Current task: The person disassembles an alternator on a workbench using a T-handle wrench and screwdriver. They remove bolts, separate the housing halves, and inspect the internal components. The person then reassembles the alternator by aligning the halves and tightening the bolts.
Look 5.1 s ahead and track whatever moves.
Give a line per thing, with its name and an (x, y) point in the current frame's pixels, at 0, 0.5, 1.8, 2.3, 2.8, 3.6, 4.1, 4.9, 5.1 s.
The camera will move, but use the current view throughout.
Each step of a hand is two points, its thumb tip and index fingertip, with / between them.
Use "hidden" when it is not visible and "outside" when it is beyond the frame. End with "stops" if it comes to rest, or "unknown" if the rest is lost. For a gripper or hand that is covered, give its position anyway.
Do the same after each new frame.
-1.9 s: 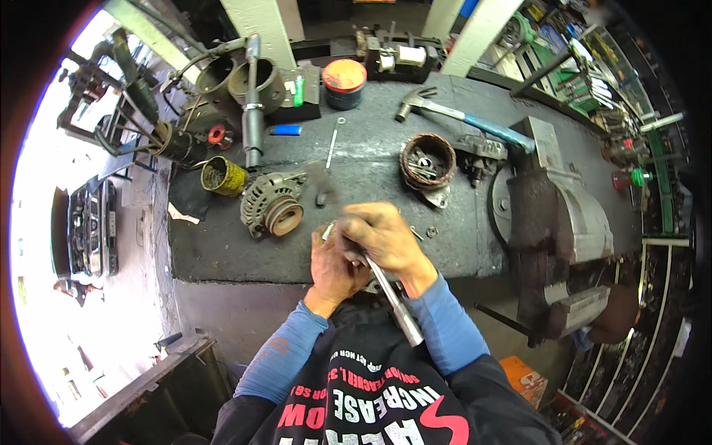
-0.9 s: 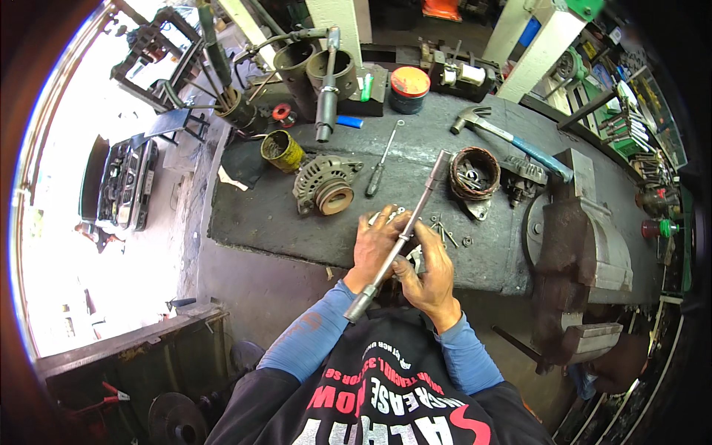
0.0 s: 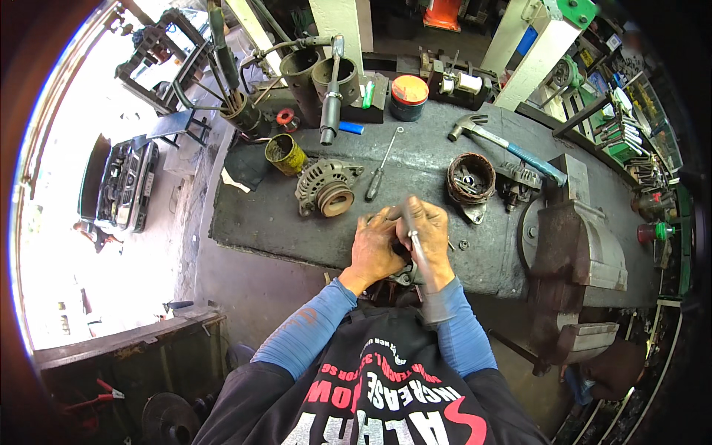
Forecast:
Y-shaped three-way socket wrench: (412, 234) (488, 260) (505, 279) (430, 257) (427, 246) (420, 257) (411, 256) (392, 259) (379, 258)
left hand: (402, 248)/(405, 224) (414, 243)/(405, 231) (432, 233)/(439, 212) (385, 281)/(397, 218) (424, 281)/(411, 226) (407, 277)/(418, 253) (413, 264)/(413, 243) (394, 265)/(395, 253) (391, 267)/(392, 244)
right hand: (408, 201)/(393, 221) (513, 231)/(472, 244) (505, 274)/(493, 255) (419, 247)/(413, 226) (413, 245)/(423, 246) (433, 222)/(397, 223) (391, 262)/(391, 244) (379, 260)/(379, 237) (380, 259)/(378, 239)

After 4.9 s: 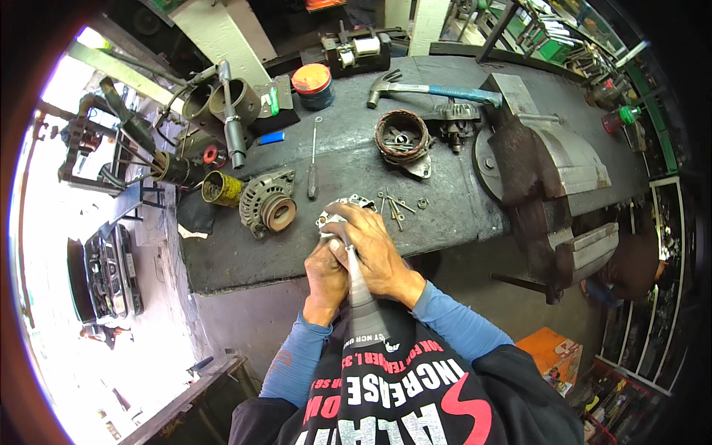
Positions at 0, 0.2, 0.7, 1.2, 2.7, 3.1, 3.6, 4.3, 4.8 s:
Y-shaped three-way socket wrench: (349, 247) (337, 250) (397, 211) (465, 231) (479, 250) (474, 248) (455, 237) (356, 239) (323, 250)
left hand: (355, 251)/(352, 240) (355, 254)/(348, 232) (350, 247)/(358, 233) (346, 248)/(365, 239) (346, 250)/(356, 239) (376, 214)/(380, 207) (346, 208)/(327, 179) (376, 251)/(320, 214) (364, 247)/(341, 218)
right hand: (334, 253)/(325, 231) (333, 252)/(324, 234) (375, 214)/(362, 209) (446, 228)/(436, 219) (462, 246)/(454, 236) (470, 245)/(458, 236) (450, 233)/(432, 213) (350, 235)/(337, 214) (322, 249)/(307, 239)

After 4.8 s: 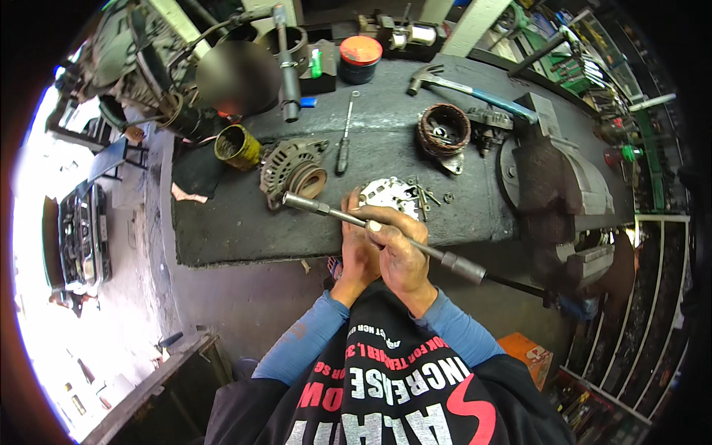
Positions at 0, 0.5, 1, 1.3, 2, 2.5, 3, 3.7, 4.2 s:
Y-shaped three-way socket wrench: (376, 228) (360, 225) (348, 222) (365, 215) (365, 227) (365, 222) (490, 207) (497, 236) (500, 241)
left hand: (394, 232)/(375, 198) (408, 236)/(371, 190) (363, 231)/(361, 218) (375, 217)/(367, 204) (380, 233)/(375, 211) (372, 225)/(365, 203) (378, 229)/(377, 217) (382, 224)/(373, 216) (375, 229)/(367, 218)
right hand: (377, 227)/(358, 214) (383, 222)/(382, 215) (364, 202)/(348, 194) (372, 234)/(368, 211) (362, 223)/(355, 197) (358, 213)/(355, 193) (468, 180)/(447, 170) (491, 217)/(480, 207) (502, 226)/(489, 218)

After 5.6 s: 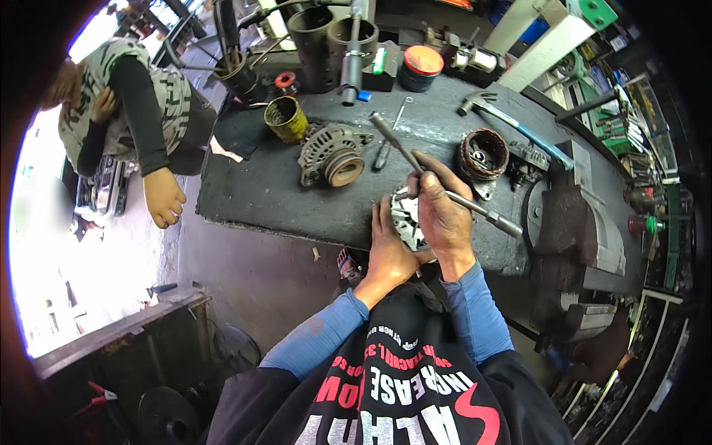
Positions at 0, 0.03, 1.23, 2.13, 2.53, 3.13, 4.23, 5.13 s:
Y-shaped three-way socket wrench: (434, 186) (433, 186) (407, 178) (363, 185) (382, 170) (525, 237) (510, 211) (510, 211)
left hand: (430, 252)/(381, 197) (431, 253)/(383, 197) (398, 196)/(397, 188) (378, 181)/(373, 169) (381, 197)/(380, 177) (393, 190)/(384, 186) (392, 184)/(375, 191) (430, 163)/(415, 160)
right hand: (428, 179)/(414, 154) (428, 179)/(414, 154) (411, 142)/(378, 143) (364, 173)/(365, 162) (381, 158)/(376, 154) (514, 232)/(513, 226) (460, 235)/(462, 223) (441, 231)/(446, 228)

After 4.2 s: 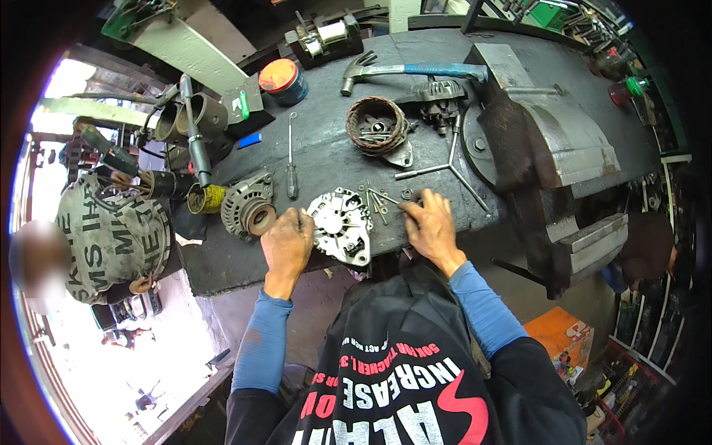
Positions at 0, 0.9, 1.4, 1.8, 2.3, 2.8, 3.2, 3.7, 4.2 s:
silver alternator rear housing with stator: (339, 224) (339, 224) (339, 224) (339, 224) (339, 224) (339, 224) (339, 224) (341, 225) (364, 226)
small steel bolt: (383, 215) (383, 215) (383, 215) (385, 209) (373, 211) (378, 240) (393, 211) hidden hidden
left hand: (306, 210)/(297, 223) (327, 172)/(317, 176) (303, 198)/(303, 204) (302, 200)/(301, 204) (378, 222)/(380, 206) (373, 246)/(373, 212) (293, 211)/(296, 209) (308, 217)/(325, 218) (327, 221)/(345, 212)
right hand: (410, 216)/(405, 204) (391, 220)/(397, 214) (385, 212)/(396, 208) (384, 215)/(397, 209) (388, 224)/(393, 222) (385, 250)/(379, 230) (399, 211)/(401, 202) (369, 237)/(380, 222) (400, 235)/(392, 221)

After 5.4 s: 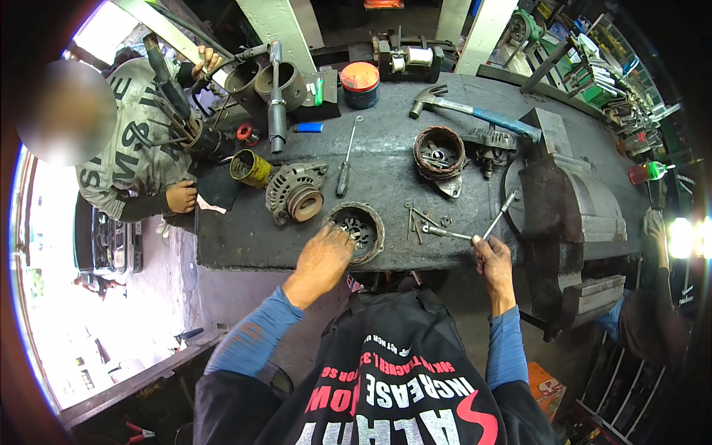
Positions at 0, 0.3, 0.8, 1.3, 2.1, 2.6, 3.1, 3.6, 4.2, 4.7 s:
Y-shaped three-way socket wrench: (481, 241) (471, 258) (447, 276) (428, 271) (478, 269) (447, 255) (437, 260) (431, 265) (429, 266) (423, 261)
left hand: (343, 258)/(348, 242) (371, 273)/(365, 255) (340, 268)/(348, 256) (355, 278)/(357, 258) (359, 275)/(353, 258) (359, 275)/(357, 252) (359, 273)/(351, 249) (359, 273)/(351, 249) (358, 272)/(353, 247) (355, 275)/(352, 254)
right hand: (474, 239)/(475, 248) (467, 255)/(466, 257) (437, 271)/(441, 275) (417, 264)/(419, 267) (478, 268)/(471, 265) (448, 243)/(443, 252) (435, 246)/(433, 255) (422, 254)/(427, 265) (416, 255)/(422, 263) (409, 262)/(425, 257)

